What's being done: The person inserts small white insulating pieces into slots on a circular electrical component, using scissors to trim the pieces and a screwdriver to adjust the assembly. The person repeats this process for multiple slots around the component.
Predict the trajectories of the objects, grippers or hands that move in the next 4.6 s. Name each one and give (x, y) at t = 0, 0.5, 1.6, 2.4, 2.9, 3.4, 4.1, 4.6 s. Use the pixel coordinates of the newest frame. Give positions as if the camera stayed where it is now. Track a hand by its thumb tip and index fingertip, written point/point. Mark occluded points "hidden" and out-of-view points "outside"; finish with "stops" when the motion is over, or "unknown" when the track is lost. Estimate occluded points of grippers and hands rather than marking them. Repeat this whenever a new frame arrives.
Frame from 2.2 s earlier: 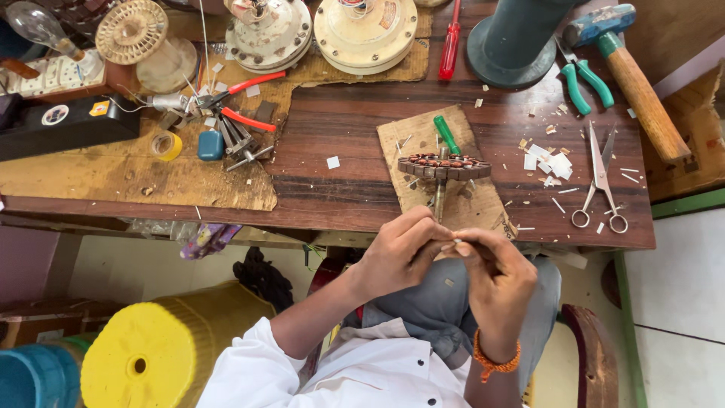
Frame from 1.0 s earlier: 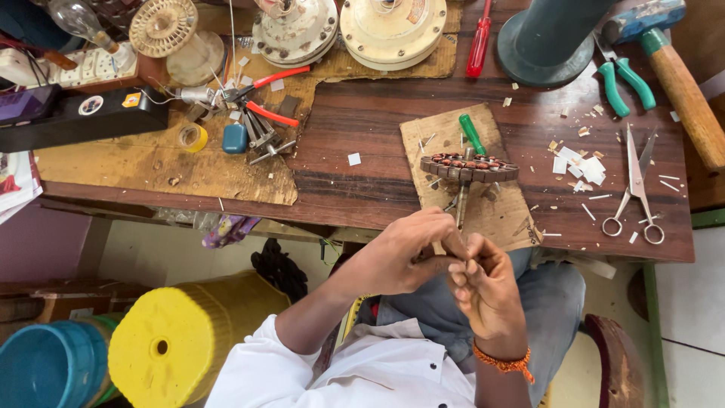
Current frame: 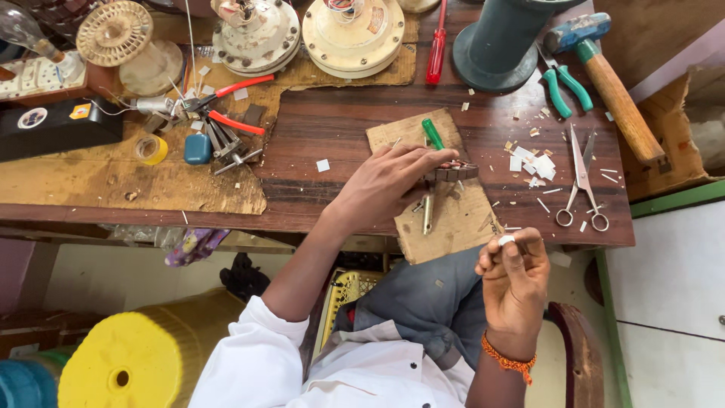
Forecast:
circular copper-wound stator with shaft: (439, 171) (441, 158) (446, 174) (444, 177) (447, 181) (450, 178) (459, 188) (461, 179)
small white insulating piece: (506, 240) (516, 245) (461, 193) (467, 178) (461, 183) (466, 184) (472, 192) (475, 184)
left hand: (426, 198)/(453, 150) (434, 170)/(447, 142) (448, 192)/(457, 156) (454, 188)/(457, 160) (457, 191)/(461, 163) (455, 189)/(466, 164) (452, 203)/(472, 175) (462, 194)/(469, 181)
right hand: (512, 248)/(511, 244) (518, 249)/(527, 242) (458, 184)/(470, 187) (471, 177)/(482, 176) (469, 182)/(473, 181) (479, 183)/(479, 178) (484, 194)/(484, 194) (480, 188)/(476, 184)

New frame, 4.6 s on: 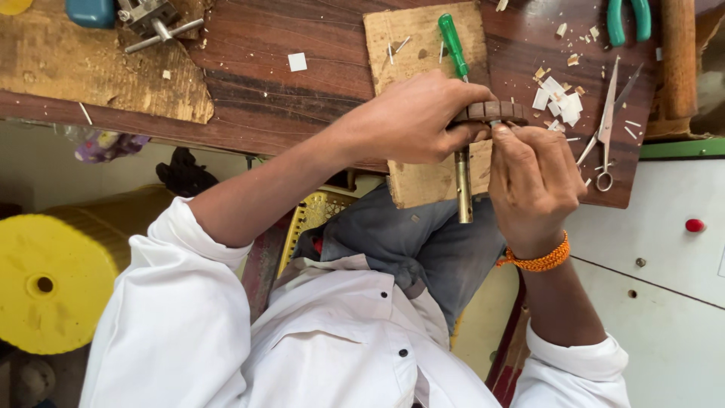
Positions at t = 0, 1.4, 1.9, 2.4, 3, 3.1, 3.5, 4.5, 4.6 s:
circular copper-wound stator with shaft: (479, 114) (456, 130) (449, 143) (443, 167) (440, 166) (442, 166) (438, 164) (448, 164) (449, 160)
small white insulating piece: (496, 125) (459, 140) (453, 153) hidden hidden hidden hidden hidden hidden
left hand: (475, 132)/(485, 116) (457, 153)/(446, 116) (450, 163)/(441, 130) (438, 185)/(441, 145) (443, 198)/(439, 161) (442, 200)/(439, 162) (430, 194)/(427, 156) (443, 173)/(461, 139) (448, 178)/(463, 135)
right hand: (500, 129)/(501, 126) (458, 147)/(472, 111) (449, 157)/(469, 126) (441, 177)/(458, 150) (447, 182)/(462, 172) (448, 183)/(461, 175) (439, 178)/(455, 164) (459, 156)/(476, 142) (455, 160)/(477, 140)

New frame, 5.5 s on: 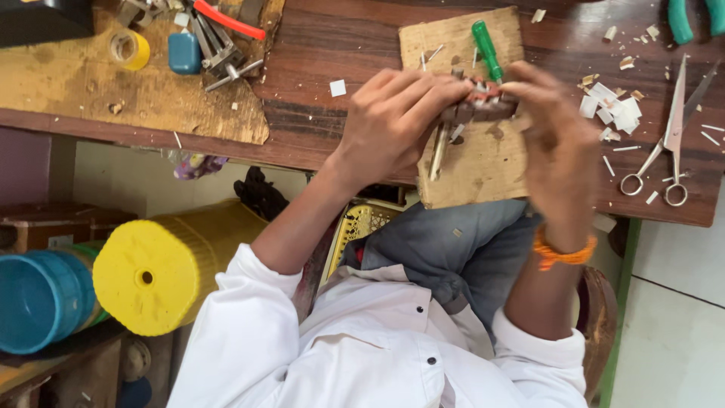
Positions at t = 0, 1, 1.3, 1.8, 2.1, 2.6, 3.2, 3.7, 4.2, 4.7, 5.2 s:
green-handled screwdriver: (491, 62) (548, 103) (566, 116) (572, 164) (569, 147) (539, 168) (525, 118) stops
small white insulating piece: hidden hidden hidden hidden hidden hidden hidden (546, 151) (557, 214) (534, 251) (528, 264)
left hand: (440, 111)/(461, 82) (465, 127)/(492, 79) (463, 119)/(493, 63) (455, 125)/(493, 79) (461, 122)/(496, 79) (469, 118)/(505, 75) (458, 143)/(478, 69) (392, 137)/(426, 117) (502, 279)/(516, 259) (526, 267)/(546, 250) (522, 272)/(519, 260)
right hand: (524, 112)/(518, 86) (512, 121)/(519, 85) (559, 128)/(572, 104) (562, 159)/(614, 168) (562, 138)/(608, 138) (533, 160)/(568, 167) (588, 104)/(586, 92) (537, 176)/(559, 155) (559, 218)/(568, 210) (537, 252)/(544, 252) (637, 199)/(656, 207)

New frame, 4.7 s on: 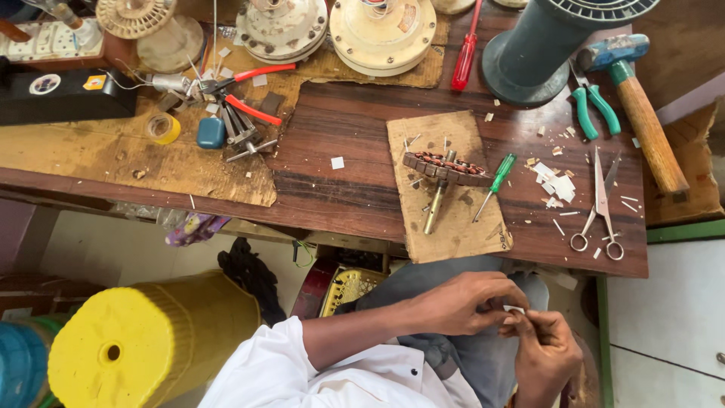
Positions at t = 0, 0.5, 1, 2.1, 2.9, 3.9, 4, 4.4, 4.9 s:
steel scissors: (600, 206) (600, 206) (602, 218) (565, 316) (569, 315) (595, 323) (596, 323) (587, 316) (622, 329)
small white insulating piece: (513, 309) (509, 319) hidden (563, 277) (565, 274) (585, 279) (586, 279) (584, 275) (581, 261)
left hand: (508, 322)/(523, 305) (505, 326)/(501, 316) (496, 317)/(496, 315) (564, 270)/(565, 266) (568, 264)/(567, 262) (589, 269)/(587, 266) (591, 269)/(587, 266) (589, 265)/(587, 262) (583, 250)/(585, 249)
right hand: (517, 312)/(523, 312) (591, 258)/(607, 266) (603, 271)/(618, 261) (528, 371)/(507, 324) (526, 380)/(513, 330) (549, 392)/(527, 333) (546, 391)/(528, 333) (533, 381)/(528, 342) (551, 373)/(549, 353)

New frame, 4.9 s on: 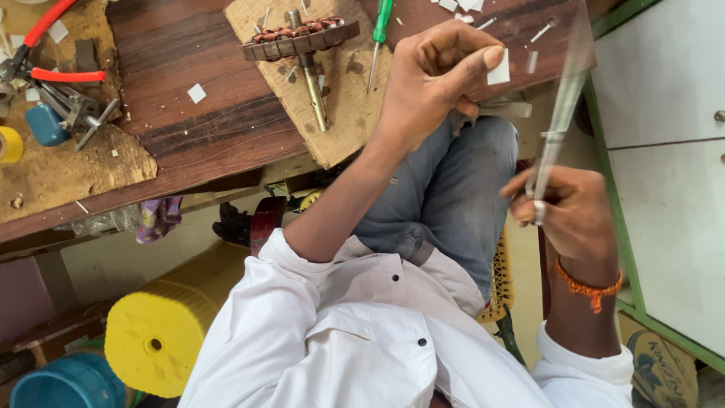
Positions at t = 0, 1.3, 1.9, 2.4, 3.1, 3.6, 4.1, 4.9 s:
steel scissors: (555, 130) (581, 146) (550, 139) (501, 153) (507, 144) (508, 138) (647, 131) (506, 157)
small white insulating piece: (498, 68) hidden (500, 127) (491, 100) (497, 95) (494, 85) (497, 74) (499, 101)
left hand: (494, 52)/(501, 50) (493, 174)/(506, 165) (492, 124)/(495, 114) (486, 93)/(488, 89) (494, 83)/(497, 82) (490, 71)/(496, 67) (495, 68)/(516, 66) (494, 93)/(494, 90)
right hand: (507, 207)/(507, 188) (500, 162)/(519, 145) (494, 197)/(490, 163) (487, 237)/(468, 187) (493, 229)/(480, 187) (497, 212)/(487, 193) (590, 209)/(549, 157) (487, 230)/(479, 192)

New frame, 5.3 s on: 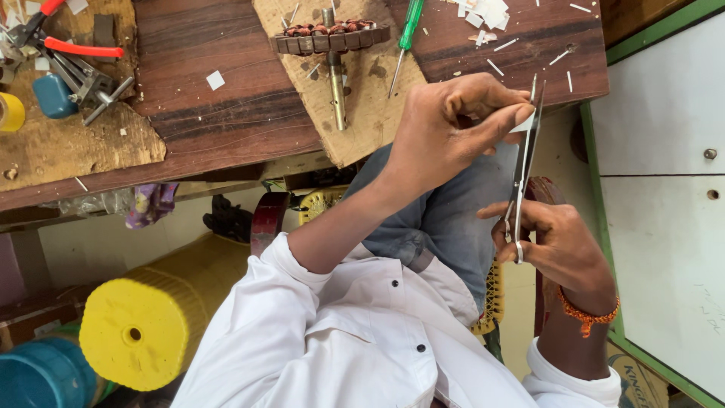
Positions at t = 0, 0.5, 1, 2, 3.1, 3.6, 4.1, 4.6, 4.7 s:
steel scissors: (522, 176) (527, 170) (597, 121) (524, 26) stops
small white insulating piece: (523, 120) (530, 116) (504, 78) (400, 125) (375, 122) (388, 107) (388, 130) hidden hidden
left hand: (522, 112)/(523, 105) (529, 105)/(528, 100) (498, 72)/(502, 68) (391, 124)/(397, 116) (373, 123)/(368, 109) (374, 117)/(374, 94) (374, 135)/(376, 126) (369, 135)/(371, 117) (376, 133)/(371, 118)
right hand: (494, 250)/(486, 219) (494, 243)/(494, 222) (561, 190)/(562, 157) (403, 121)/(408, 110) (387, 130)/(389, 122) (398, 99)/(405, 99) (392, 131)/(401, 127) (397, 125)/(401, 120) (400, 122)/(403, 121)

